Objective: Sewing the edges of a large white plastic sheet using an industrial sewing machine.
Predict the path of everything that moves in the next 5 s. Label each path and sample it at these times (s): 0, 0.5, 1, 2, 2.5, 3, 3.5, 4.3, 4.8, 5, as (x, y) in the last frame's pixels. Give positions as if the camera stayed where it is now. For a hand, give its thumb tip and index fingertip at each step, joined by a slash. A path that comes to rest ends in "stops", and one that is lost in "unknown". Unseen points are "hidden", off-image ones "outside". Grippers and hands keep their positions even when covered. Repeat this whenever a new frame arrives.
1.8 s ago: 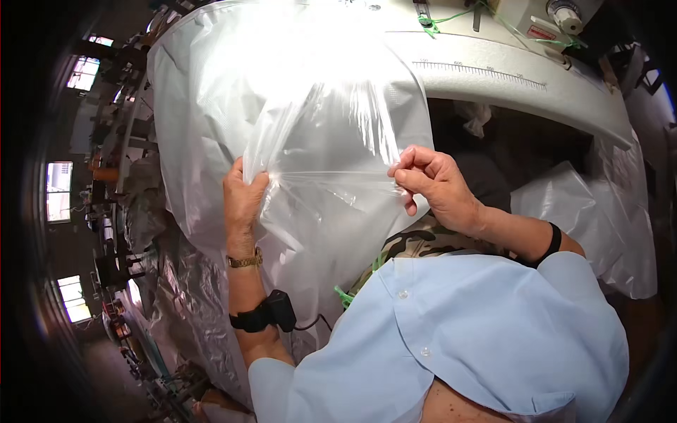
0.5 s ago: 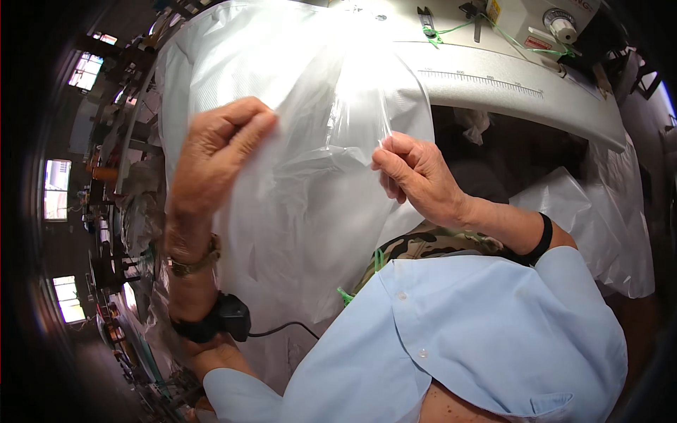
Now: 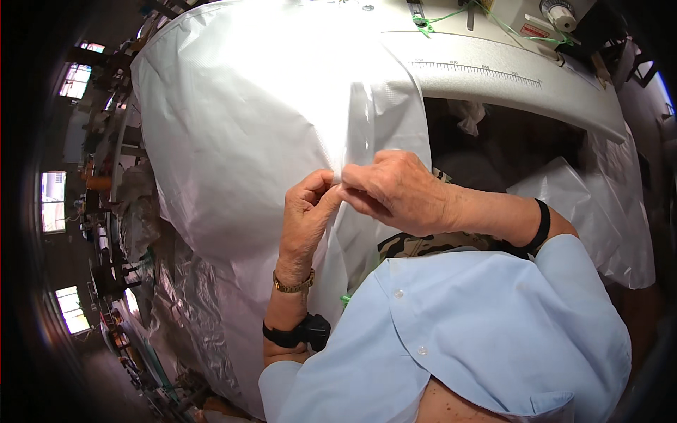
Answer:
large white plastic sheet with clear liner: (275, 143) (281, 128) (271, 129) (245, 140) (241, 113) (216, 100) (233, 113) stops
left hand: (343, 184)/(349, 181) (332, 182)/(341, 185) (322, 158)/(330, 168) (336, 158)/(343, 160) (263, 141)/(267, 146) (265, 157)/(270, 156) (308, 186)/(309, 188) (309, 182)/(310, 185) (306, 181)/(306, 167) (307, 190)/(306, 151)
right hand: (346, 199)/(361, 192) (346, 209)/(349, 204) (413, 156)/(434, 149) (346, 198)/(355, 192) (341, 121)/(352, 120) (234, 174)/(231, 174) (349, 68)/(352, 65) (346, 71)/(341, 70) (350, 23)/(346, 23) (345, 26)/(343, 27)

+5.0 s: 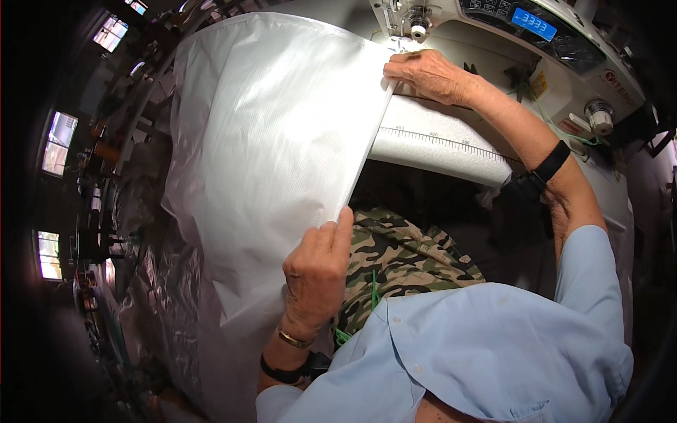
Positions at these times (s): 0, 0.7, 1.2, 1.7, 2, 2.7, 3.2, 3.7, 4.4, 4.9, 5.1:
large white plastic sheet with clear liner: (270, 148) (267, 150) (270, 148) (270, 148) (276, 150) (276, 156) (282, 150) (284, 155) (279, 136) (277, 129) (275, 121)
left hand: (334, 245)/(342, 209) (343, 226)/(338, 203) (339, 214)/(337, 205) (327, 227)/(334, 196) (356, 222)/(362, 197) (386, 229)/(391, 208) (381, 228)/(388, 209) (377, 215)/(384, 192) (380, 194)/(387, 175) (375, 183)/(377, 172) (374, 155)/(370, 154)
right hand: (398, 78)/(395, 78) (390, 80)/(391, 77) (398, 79)/(392, 78) (389, 78)/(392, 77) (393, 76)/(396, 77) (398, 93)/(410, 79) (398, 94)/(405, 82) (394, 84)/(403, 76) (336, 207)/(330, 200) (389, 113)/(396, 106) (386, 111)/(394, 98)

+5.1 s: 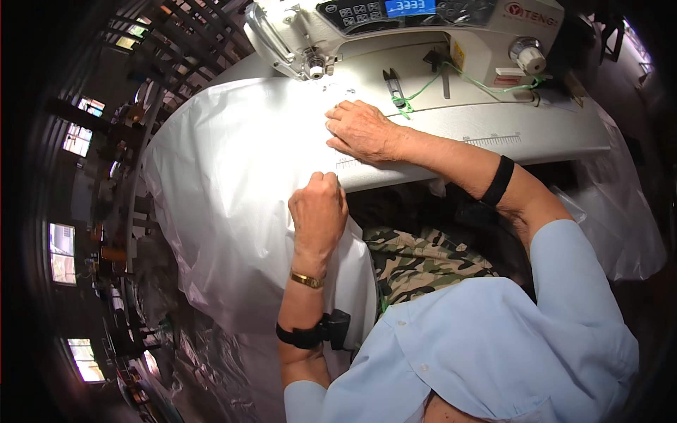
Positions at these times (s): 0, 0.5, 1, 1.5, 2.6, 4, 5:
large white plastic sheet with clear liner: (243, 190) (245, 202) (250, 207) (263, 210) (302, 211) (294, 214) (294, 226)
left hand: (335, 188)/(331, 189) (327, 126)/(324, 130) (297, 196)/(279, 174) (269, 194)/(265, 179) (272, 180)/(264, 156) (337, 260)/(336, 259) (343, 260)/(345, 268)
right hand: (333, 145)/(336, 130) (339, 125)/(333, 115) (334, 133)/(339, 112) (341, 242)/(343, 245) (422, 235)/(412, 249) (373, 250)/(375, 252) (374, 298)/(370, 289)

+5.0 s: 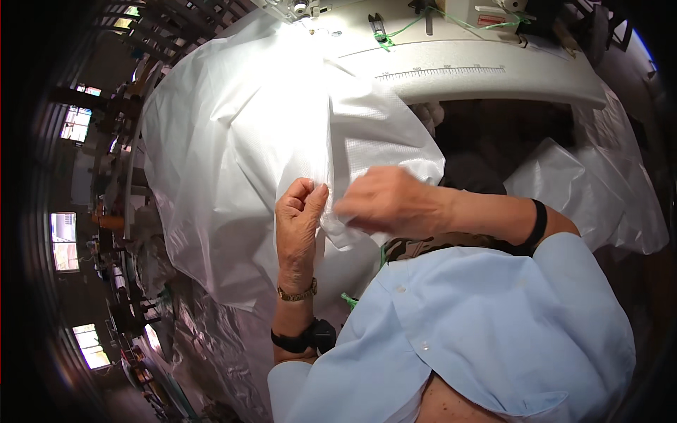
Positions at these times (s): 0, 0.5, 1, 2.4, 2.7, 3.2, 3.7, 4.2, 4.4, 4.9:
large white plastic sheet with clear liner: (275, 148) (272, 152) (250, 160) (217, 127) (238, 154) (235, 192) (245, 198) (244, 194) (247, 197) (247, 173)
left hand: (324, 186)/(326, 196) (327, 182)/(325, 191) (339, 187)/(339, 192) (257, 153)/(256, 149) (310, 216)/(315, 209) (320, 211)/(320, 205) (325, 202)/(308, 187) (304, 197)/(296, 187) (299, 202)/(297, 186) (350, 189)/(350, 182)
right hand: (355, 227)/(350, 214) (413, 165)/(424, 165) (355, 233)/(372, 222) (249, 221)/(239, 219) (299, 238)/(291, 233) (318, 131)/(317, 124) (328, 130)/(314, 128) (317, 122)/(317, 108) (314, 112)/(314, 95) (312, 76)/(327, 60)

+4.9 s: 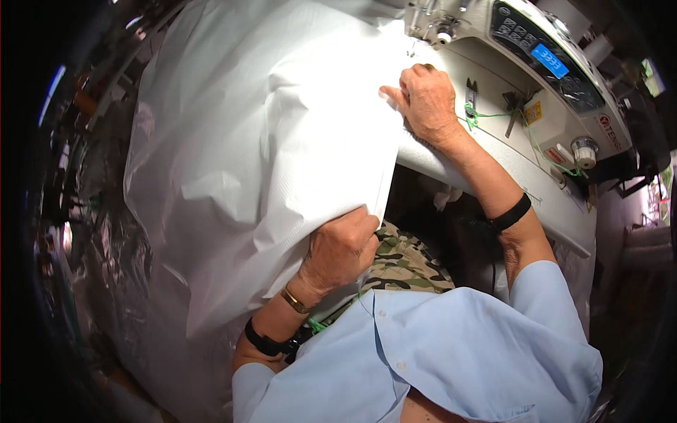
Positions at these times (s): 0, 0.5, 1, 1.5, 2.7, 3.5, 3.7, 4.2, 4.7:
large white plastic sheet with clear liner: (264, 153) (265, 111) (271, 92) (272, 97) (285, 137) (315, 144) (315, 139) (326, 137) (312, 150)
left hand: (368, 233)/(373, 228) (366, 183)/(358, 186) (376, 110)/(367, 114) (392, 126)/(386, 95) (319, 99)/(300, 78) (304, 100)/(288, 78) (308, 104)/(288, 77) (354, 234)/(368, 172) (280, 145)/(260, 162)
right hand: (384, 94)/(407, 90) (385, 111)/(407, 90) (396, 101)/(403, 84) (406, 94)/(403, 80) (349, 217)/(345, 213) (412, 242)/(393, 253) (434, 230)/(436, 237) (365, 205)/(364, 220) (399, 123)/(389, 119)

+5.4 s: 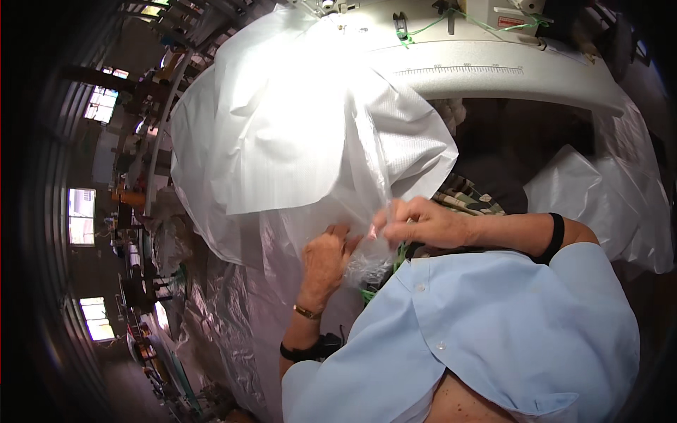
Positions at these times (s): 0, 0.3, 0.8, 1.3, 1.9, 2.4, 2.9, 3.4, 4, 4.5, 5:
large white plastic sheet with clear liner: (291, 143) (297, 146) (304, 145) (298, 145) (297, 140) (299, 135) (293, 135) (270, 146) (278, 133) (244, 104) (246, 131)
left hand: (354, 240)/(347, 233) (281, 312)/(272, 308) (325, 241)/(312, 221) (354, 170)/(351, 172) (367, 186)/(371, 185) (364, 179)/(368, 184) (359, 176)/(364, 187) (369, 181)/(372, 184) (353, 182)/(357, 188) (296, 129)/(293, 134) (345, 204)/(342, 211)
right hand: (387, 240)/(391, 253) (391, 233)/(402, 253) (387, 201)/(389, 214) (388, 200)/(394, 209) (375, 220)/(386, 218) (379, 231)/(385, 222) (452, 153)/(466, 154) (378, 207)/(390, 203) (371, 229)/(374, 223) (288, 185)/(284, 181) (363, 199)/(356, 185)

